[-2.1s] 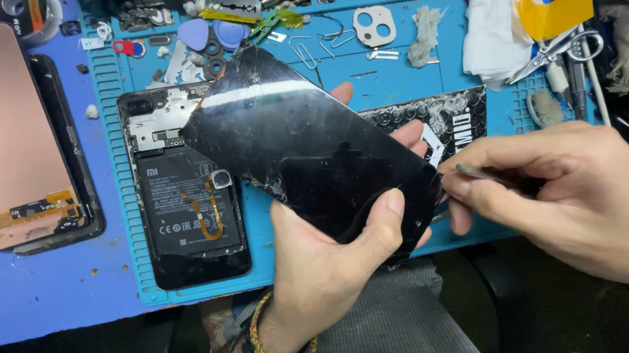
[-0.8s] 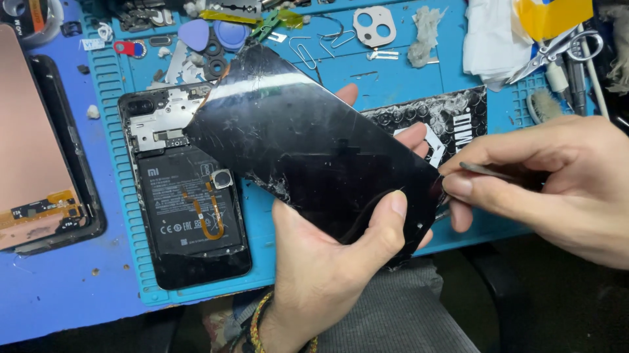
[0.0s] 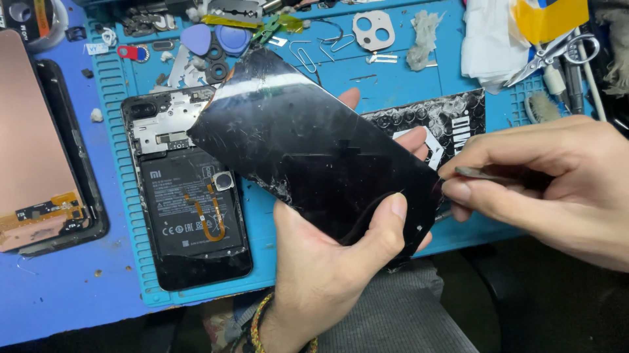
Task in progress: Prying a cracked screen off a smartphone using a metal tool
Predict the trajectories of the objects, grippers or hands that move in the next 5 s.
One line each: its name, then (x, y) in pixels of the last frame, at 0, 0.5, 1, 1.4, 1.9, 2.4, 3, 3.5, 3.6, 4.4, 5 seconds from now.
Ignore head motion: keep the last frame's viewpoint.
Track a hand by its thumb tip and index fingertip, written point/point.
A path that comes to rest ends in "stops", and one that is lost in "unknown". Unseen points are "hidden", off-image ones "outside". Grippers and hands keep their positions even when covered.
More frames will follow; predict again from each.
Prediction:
cracked black phone screen: (314, 159) (325, 171) (325, 163) (327, 164) (327, 163) (326, 165) (327, 166) (322, 165) (320, 166) (320, 166) (312, 172)
thin metal pry tool: (496, 177) (471, 191) (553, 150) (549, 177) (556, 173) (565, 168) hidden hidden hidden hidden hidden
left hand: (403, 203)/(348, 97) (409, 208)/(351, 103) (404, 182)/(343, 105) (403, 180)/(344, 103) (411, 192)/(347, 101) (406, 192)/(349, 102) (409, 193)/(347, 97) (404, 190)/(336, 93) (403, 189)/(334, 93) (404, 195)/(344, 94) (401, 191)/(330, 97)
right hand: (448, 190)/(439, 196) (460, 193)/(456, 195) (524, 158)/(523, 152) (527, 173)/(502, 175) (522, 148)/(497, 169) (529, 169)/(512, 159) (498, 221)/(570, 215) (509, 198)/(546, 218) (521, 224)/(558, 230) (437, 180)/(436, 202) (441, 177)/(431, 177)

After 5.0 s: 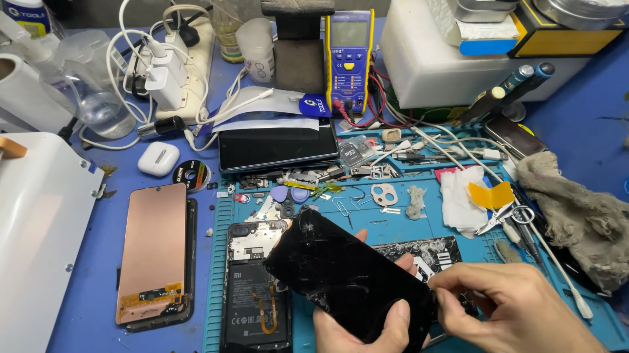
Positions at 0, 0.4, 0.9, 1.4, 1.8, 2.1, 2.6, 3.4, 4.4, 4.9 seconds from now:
cracked black phone screen: (350, 281) (358, 282) (365, 278) (380, 279) (398, 290) (399, 290) (411, 300) (420, 334) (422, 334) (427, 338)
left hand: (406, 297)/(361, 235) (410, 306)/(368, 234) (413, 305)/(408, 265) (426, 326)/(425, 272) (440, 340)/(443, 287) (442, 343)/(435, 311) (447, 348)/(457, 301) (420, 307)/(433, 300) (427, 313)/(441, 295) (432, 320)/(442, 299)
right hand: (438, 296)/(432, 296) (448, 303)/(446, 307) (461, 293)/(459, 316) (464, 311)/(469, 330) (452, 273)/(446, 272) (435, 278)/(437, 276) (452, 273)/(461, 271) (453, 310)/(476, 342) unknown

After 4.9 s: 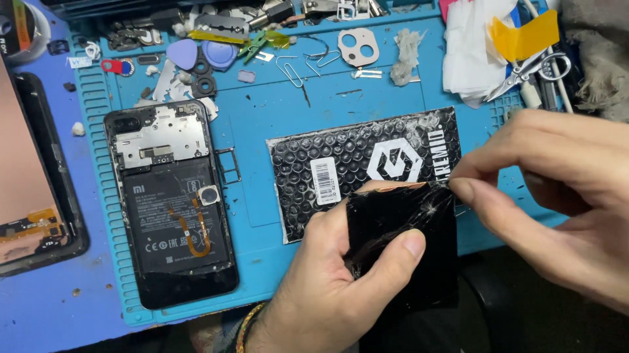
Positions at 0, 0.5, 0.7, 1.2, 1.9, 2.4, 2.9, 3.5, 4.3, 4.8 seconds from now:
cracked black phone screen: (403, 257) (414, 274) (412, 279) (409, 265) (394, 206) (408, 222) (406, 221) (399, 259) (409, 263) (416, 233)
left hand: (415, 236)/(428, 200) (423, 245)/(438, 201) (423, 251)/(441, 214) (419, 235)/(427, 205) (420, 203)/(413, 179) (430, 221)/(427, 193) (430, 226)/(424, 190) (408, 220)/(416, 182) (418, 226)/(427, 189) (430, 230)/(429, 195)

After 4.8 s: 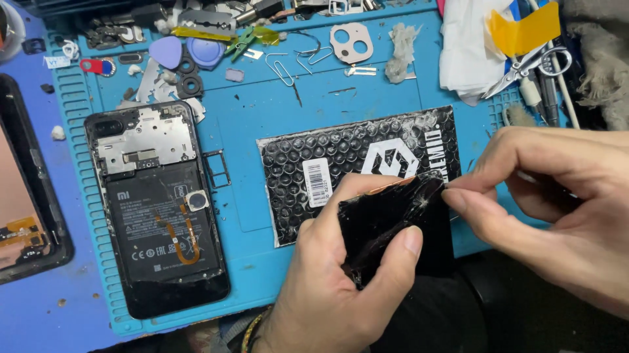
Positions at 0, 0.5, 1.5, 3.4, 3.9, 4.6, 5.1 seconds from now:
cracked black phone screen: (398, 237) (380, 242) (383, 274) (390, 259) (397, 249) (390, 280) (406, 254)
thin metal pry tool: hidden (560, 174) hidden hidden hidden (577, 180) hidden
left hand: (412, 234)/(412, 198) (382, 220)/(384, 182) (387, 240)/(401, 196) (401, 239)/(410, 201) (410, 243)/(419, 205) (398, 240)/(405, 201) (438, 264)/(435, 215)

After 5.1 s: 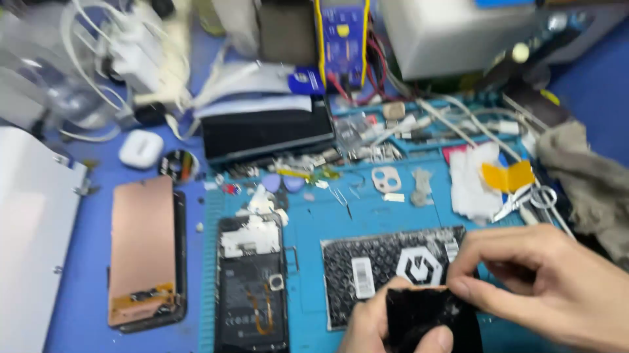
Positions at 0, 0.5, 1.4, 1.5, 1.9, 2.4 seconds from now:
cracked black phone screen: (432, 324) (426, 310) stops
left hand: (452, 327)/(454, 298) (444, 315)/(436, 287) (445, 313)/(437, 289) (449, 317)/(439, 292) (451, 319)/(442, 290) (445, 316)/(438, 288)
right hand: (452, 283)/(457, 302) (463, 269)/(471, 282) (469, 292)/(448, 271) (453, 282)/(452, 289) (451, 277)/(460, 288) (470, 282)/(465, 288)

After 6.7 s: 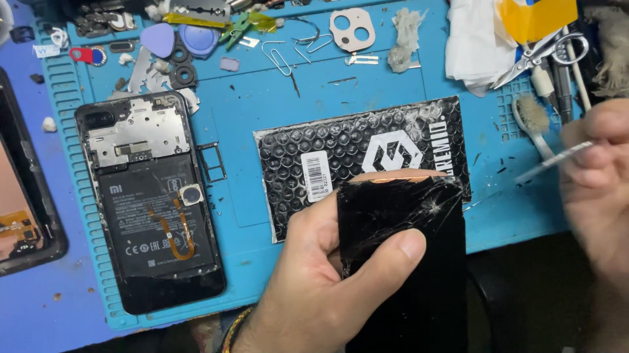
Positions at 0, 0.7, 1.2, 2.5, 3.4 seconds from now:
cracked black phone screen: (405, 270) (408, 233) (407, 238) (417, 243) (412, 244)
thin metal pry tool: (560, 160) (510, 185) (504, 186) (515, 176) (506, 183)
left hand: (418, 235)/(442, 187) (425, 207)/(434, 176) (424, 216)/(429, 176) (431, 222)/(438, 182) (428, 223)/(434, 182)
right hand: outside/(628, 128) (553, 177)/(552, 159) (527, 165)/(501, 186) (541, 163)/(554, 145) (535, 167)/(544, 167)

